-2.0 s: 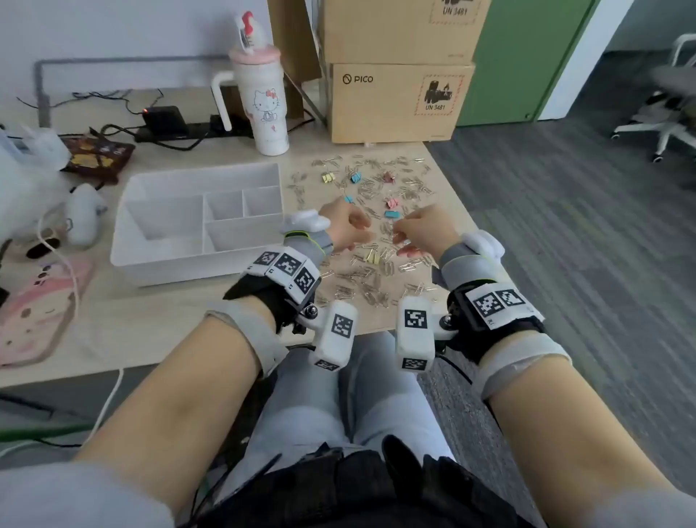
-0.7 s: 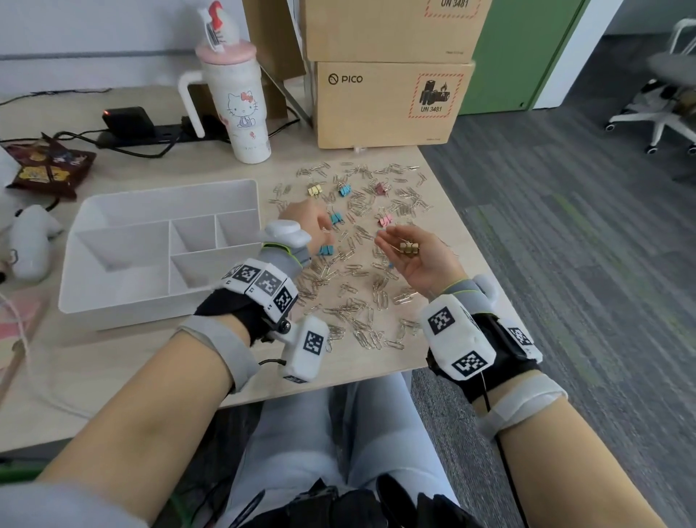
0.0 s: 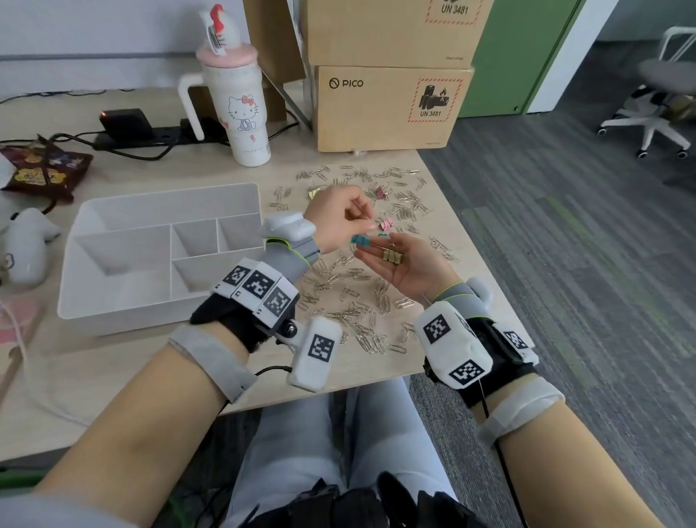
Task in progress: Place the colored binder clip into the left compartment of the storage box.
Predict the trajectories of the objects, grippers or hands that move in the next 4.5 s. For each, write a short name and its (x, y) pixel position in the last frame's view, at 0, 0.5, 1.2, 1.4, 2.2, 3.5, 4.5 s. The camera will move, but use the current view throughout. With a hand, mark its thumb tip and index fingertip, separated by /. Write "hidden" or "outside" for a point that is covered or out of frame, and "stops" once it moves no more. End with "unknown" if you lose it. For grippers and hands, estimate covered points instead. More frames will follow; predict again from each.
gold binder clip: (393, 257) (439, 257) hidden hidden hidden hidden hidden
teal binder clip: (360, 240) (428, 253) (457, 278) (449, 276) (476, 275) (431, 260) (408, 250)
dark blue binder clip: hidden (397, 264) (400, 252) (416, 228) (472, 257) (423, 249) (399, 238)
red binder clip: hidden hidden hidden hidden (435, 257) (422, 238) (398, 231)
left hand: (373, 226)/(369, 217) (397, 225)/(396, 218) (406, 260)/(404, 251) (422, 235)/(415, 222) (440, 253)/(439, 232) (417, 216)/(416, 210) (333, 206)/(334, 203)
right hand: (385, 236)/(368, 242) (430, 228)/(423, 235) (454, 248)/(435, 246) (448, 245)/(425, 245) (477, 239)/(457, 237) (425, 225)/(411, 223) (402, 214)/(386, 216)

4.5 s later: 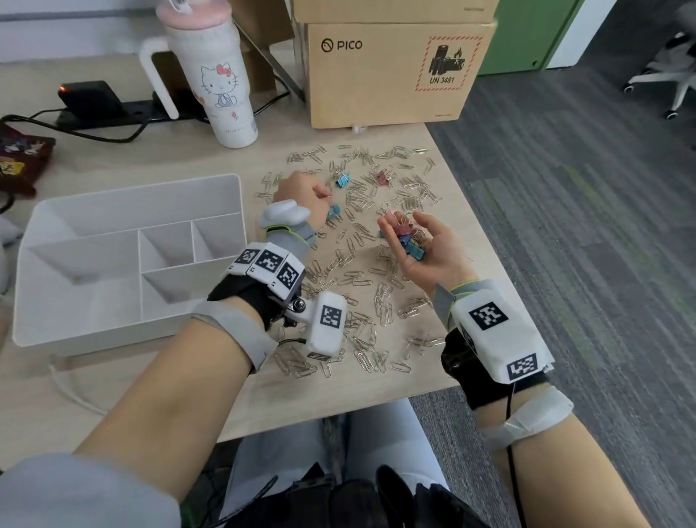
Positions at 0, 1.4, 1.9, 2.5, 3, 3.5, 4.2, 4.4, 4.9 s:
teal binder clip: (414, 250) (450, 258) (444, 257) (421, 257) (441, 246) (440, 250) (397, 240) (390, 237) (388, 224)
teal binder clip: (334, 211) (390, 236) (391, 228) (424, 227) (453, 226) (452, 229) (409, 226) (400, 223) (398, 212)
dark blue binder clip: (405, 240) (445, 247) hidden hidden hidden (433, 234) hidden hidden hidden
red binder clip: (403, 230) (442, 236) (437, 237) hidden hidden hidden hidden hidden hidden
pink binder clip: (391, 218) (391, 218) (391, 218) (391, 218) (391, 218) (387, 216) (392, 215) (383, 217) (378, 199)
left hand: (329, 197)/(330, 193) (404, 233)/(398, 216) (402, 218)/(397, 217) (443, 233)/(438, 227) (417, 181)/(414, 177) (394, 208)/(383, 212) (396, 201)/(386, 208) (391, 206)/(383, 205) (313, 161)/(306, 155)
right hand: (408, 210)/(390, 210) (447, 219)/(437, 218) (444, 219)/(433, 218) (403, 231)/(401, 218) (436, 208)/(426, 207) (439, 213)/(431, 210) (391, 203)/(374, 197) (384, 200)/(365, 199) (383, 190)/(366, 183)

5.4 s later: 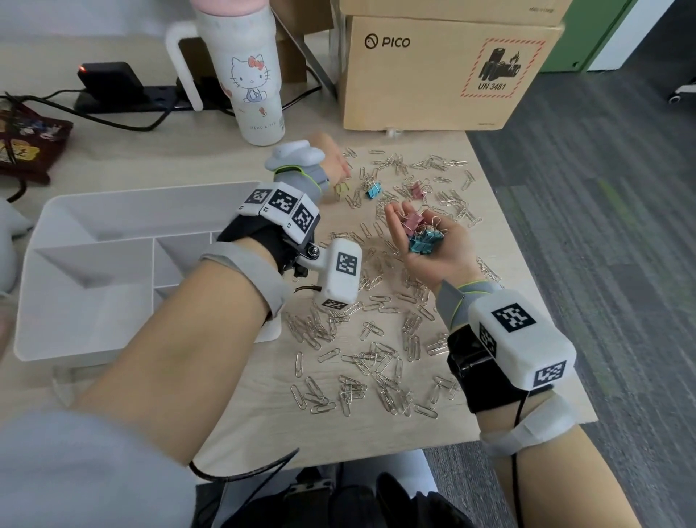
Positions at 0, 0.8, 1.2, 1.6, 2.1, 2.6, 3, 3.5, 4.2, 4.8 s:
teal binder clip: (420, 246) (423, 258) (440, 254) (443, 254) (441, 261) (451, 266) (463, 261) (466, 260) (452, 270) (422, 295)
teal binder clip: (433, 235) (436, 247) (454, 243) (457, 244) (455, 252) hidden hidden hidden hidden hidden
pink binder clip: (412, 222) (414, 238) (433, 233) (435, 234) (434, 239) (443, 246) (456, 242) (457, 241) (445, 250) hidden
yellow binder clip: (341, 188) (425, 227) (440, 221) (443, 221) (438, 226) (450, 226) (459, 227) (462, 227) (448, 235) hidden
teal binder clip: (374, 191) (375, 190) (376, 190) (379, 189) (447, 212) (460, 244) (473, 239) (477, 239) (464, 246) (432, 273)
dark pink binder clip: (416, 191) (416, 191) (416, 191) (416, 191) hidden hidden hidden (420, 188) (426, 213) (435, 247)
left hand: (344, 170)/(344, 168) (441, 210)/(437, 197) (378, 175)/(374, 172) (383, 174)/(376, 178) (452, 198)/(445, 198) (483, 226)/(466, 226) (429, 189)/(425, 168) (425, 198)/(426, 185) (468, 198)/(459, 179) (434, 260)/(438, 243)
right hand: (416, 212)/(399, 202) (423, 207)/(402, 207) (440, 205)/(424, 207) (443, 206)/(426, 207) (444, 214)/(415, 210) (454, 215)/(435, 213) (470, 209)/(452, 210) (473, 209)/(455, 209) (459, 219)/(439, 221) (429, 238)/(408, 244)

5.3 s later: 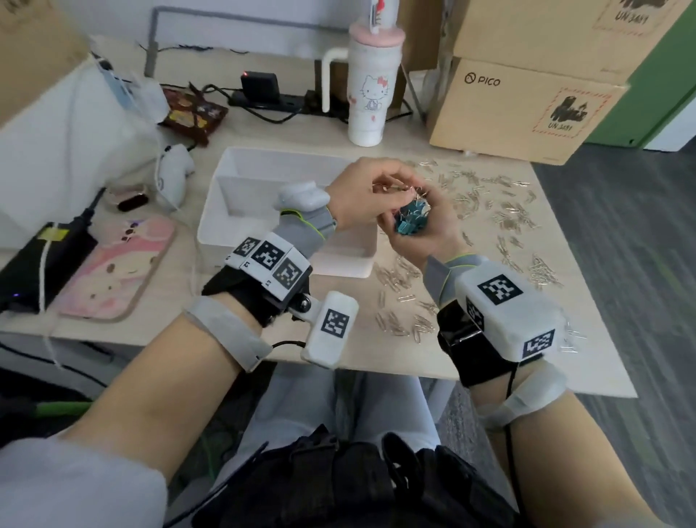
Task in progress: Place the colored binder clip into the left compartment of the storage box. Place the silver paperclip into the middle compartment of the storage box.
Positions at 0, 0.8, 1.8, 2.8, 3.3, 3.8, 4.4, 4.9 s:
teal binder clip: (406, 226) (257, 226) hidden hidden hidden hidden hidden hidden
teal binder clip: (414, 210) (262, 216) hidden hidden hidden hidden hidden hidden
bunch of silver paperclips: hidden hidden hidden (458, 309) (472, 299) (497, 282) (531, 293) (541, 312)
left hand: (410, 194)/(420, 187) (237, 207)/(254, 193) (313, 199)/(325, 189) (443, 340)/(435, 279) (469, 307)/(468, 296) (493, 280)/(491, 271) (454, 235)/(413, 204) (482, 349)/(475, 262)
right hand: (403, 181)/(385, 179) (262, 191)/(234, 207) (361, 210)/(352, 212) (490, 314)/(493, 294) (486, 303)/(477, 293) (508, 278)/(496, 282) (527, 275)/(512, 267) (539, 287)/(524, 281)

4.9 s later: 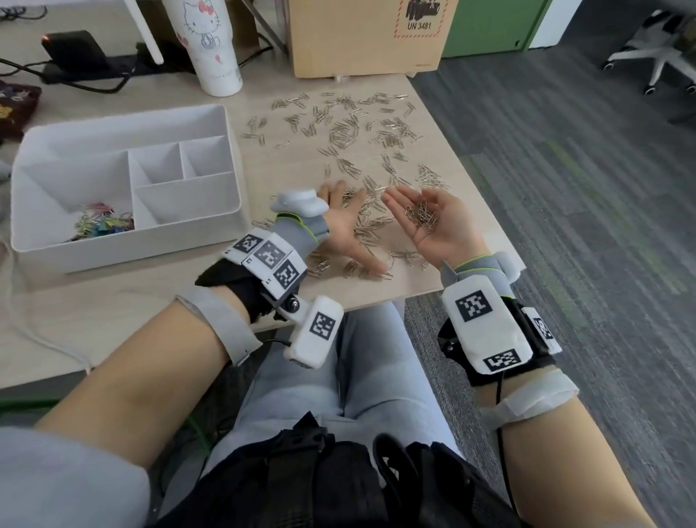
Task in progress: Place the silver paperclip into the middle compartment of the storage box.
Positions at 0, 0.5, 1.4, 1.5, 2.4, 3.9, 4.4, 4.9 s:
bunch of silver paperclips: (422, 216) (423, 223) (379, 176) (374, 164) (383, 145) (385, 189) (384, 184) (390, 208)
left hand: (382, 270)/(361, 188) (369, 226)/(367, 208) (381, 169)/(386, 156) (373, 142)/(378, 132) (345, 135)/(346, 129) (384, 166)/(382, 156) (352, 150)/(361, 139) (342, 242)/(332, 213)
right hand: (417, 192)/(399, 190) (421, 201)/(404, 198) (375, 157)/(360, 143) (372, 151)/(357, 139) (374, 133)/(368, 123) (387, 171)/(371, 164) (380, 169)/(361, 162) (386, 188)/(369, 180)

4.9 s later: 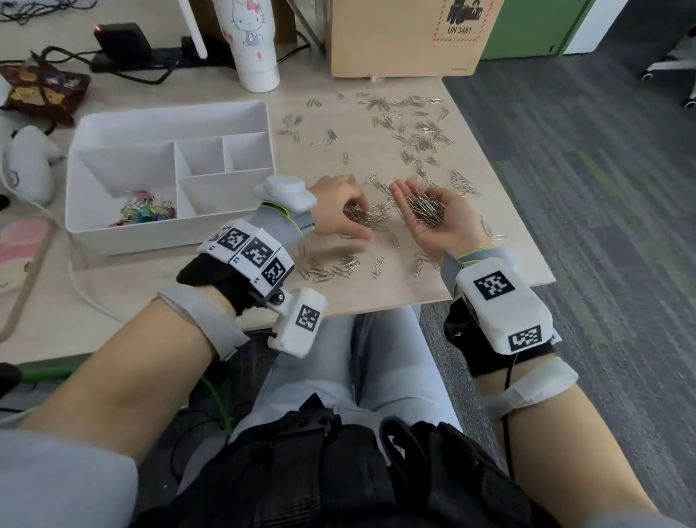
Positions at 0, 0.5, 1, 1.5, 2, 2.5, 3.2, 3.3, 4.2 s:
bunch of silver paperclips: (425, 209) (425, 221) (437, 220) (422, 205) (445, 195) (447, 204) (424, 205) (416, 205) (351, 177)
left hand: (375, 239)/(366, 210) (368, 247)/(364, 219) (374, 205)/(371, 194) (423, 188)/(421, 177) (421, 171)/(415, 148) (399, 223)/(393, 205) (403, 176)/(406, 165) (420, 180)/(423, 169) (327, 136)/(330, 127)
right hand: (422, 189)/(407, 181) (420, 201)/(403, 192) (430, 198)/(415, 188) (417, 185)/(409, 177) (443, 180)/(426, 168) (445, 187)/(430, 178) (423, 190)/(408, 179) (414, 188)/(400, 181) (346, 162)/(328, 153)

